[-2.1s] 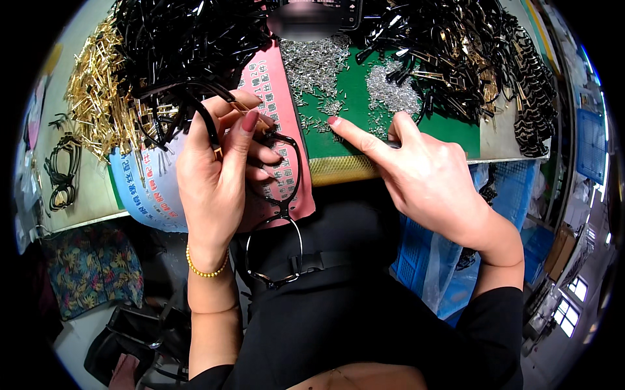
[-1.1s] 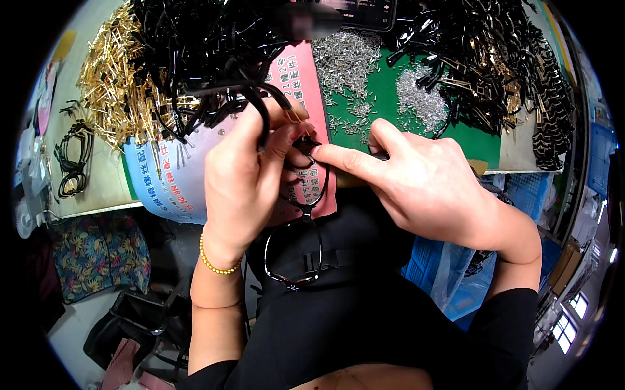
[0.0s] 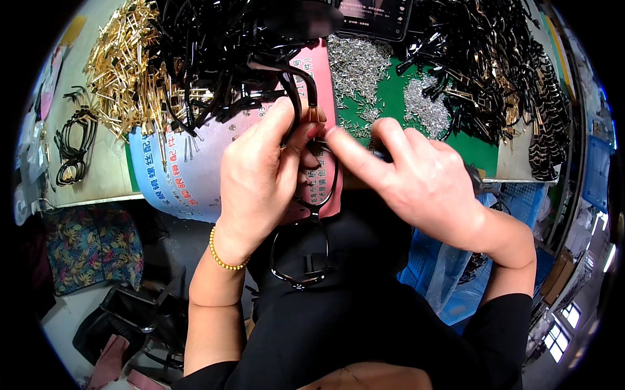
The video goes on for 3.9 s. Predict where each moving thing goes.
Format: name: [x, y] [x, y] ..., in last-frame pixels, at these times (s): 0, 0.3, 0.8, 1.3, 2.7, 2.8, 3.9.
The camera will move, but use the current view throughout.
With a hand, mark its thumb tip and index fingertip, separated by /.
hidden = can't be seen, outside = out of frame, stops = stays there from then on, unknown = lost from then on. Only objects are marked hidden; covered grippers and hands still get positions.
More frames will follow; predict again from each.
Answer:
black eyeglass frame: [314, 210] [316, 208] [314, 135] [314, 135] [316, 93] [316, 93] [322, 92]
black and gold temple arm: [294, 102] [290, 101] [150, 97] hidden [240, 213] [270, 252] [259, 239]
electric screwdriver: [382, 154] [387, 141] [434, 160] [428, 163] hidden hidden hidden
left hand: [308, 129]/[311, 120] [303, 120]/[312, 107] [171, 112]/[190, 76] [260, 198]/[260, 202] [288, 182]/[288, 183] [292, 183]/[296, 184] [297, 189]/[295, 187]
right hand: [371, 160]/[339, 129] [371, 154]/[349, 119] [424, 176]/[395, 141] [424, 181]/[387, 139] [381, 191]/[331, 165] [379, 190]/[331, 164] [381, 190]/[336, 161]

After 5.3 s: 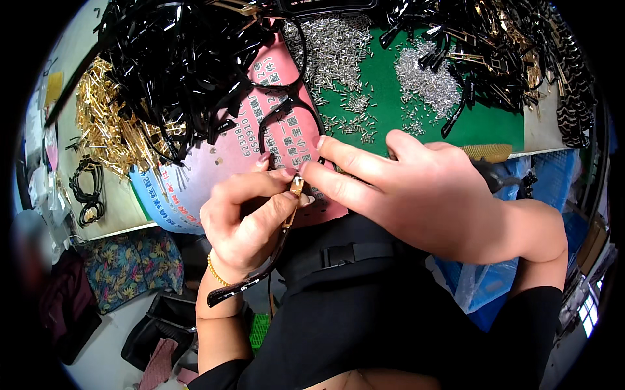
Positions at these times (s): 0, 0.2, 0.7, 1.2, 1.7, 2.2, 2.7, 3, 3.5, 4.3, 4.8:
black eyeglass frame: [292, 92] [296, 90] [180, 280] hidden hidden hidden hidden hidden hidden hidden hidden
black and gold temple arm: [273, 255] [278, 253] [78, 245] hidden hidden hidden hidden hidden hidden hidden hidden
small stack of assembled eyeglasses: [88, 190] [88, 190] [88, 190] [98, 181] hidden hidden hidden hidden hidden hidden hidden
electric screwdriver: [483, 175] [470, 166] [404, 164] [412, 168] [457, 170] [549, 137] [554, 143] [550, 146] [506, 111] [462, 85] [464, 84]
gold metal temple piece: hidden hidden hidden hidden hidden hidden hidden hidden hidden [453, 26] [394, 126]
left hand: [292, 195]/[289, 199] [288, 195]/[286, 195] [225, 286]/[210, 265] [111, 195]/[86, 198] unknown
right hand: [371, 179]/[326, 159] [356, 173]/[327, 151] [380, 171]/[364, 158] [406, 168]/[388, 157] [448, 185]/[407, 176] [558, 115]/[547, 108] [560, 118]/[552, 111] [546, 123]/[540, 117] [491, 105]/[497, 103] [460, 100]/[471, 100] [466, 99]/[472, 84]

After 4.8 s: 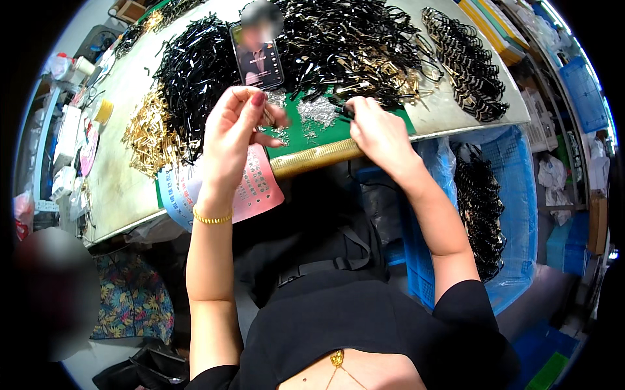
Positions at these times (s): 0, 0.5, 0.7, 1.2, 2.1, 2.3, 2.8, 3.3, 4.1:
electric screwdriver: [350, 110] [368, 140] [351, 131] [348, 138] [342, 144] [328, 145] [334, 145] [331, 146] [326, 148]
gold metal temple piece: [268, 112] [305, 150] [306, 146] [284, 173] [287, 149] [286, 150] [256, 149] [263, 147] [266, 152]
black plastic temple tip: [342, 110] [332, 149] [319, 140] [314, 164] [294, 113] [293, 116] [257, 113] [266, 112] [272, 119]
left hand: [259, 93]/[269, 96] [301, 155]/[314, 140] [300, 155]/[312, 140] [279, 179]/[279, 182] [287, 150]/[298, 150] [286, 154]/[296, 151] [258, 153]/[265, 147] [265, 150]/[275, 145] [268, 156]/[276, 153]
right hand: [354, 119]/[355, 108] [336, 153]/[343, 151] [323, 143]/[333, 142] [332, 152]/[337, 139] [341, 148]/[319, 132] [320, 149]/[304, 133] [334, 152]/[313, 135] [327, 156]/[304, 144] [328, 155]/[306, 141]

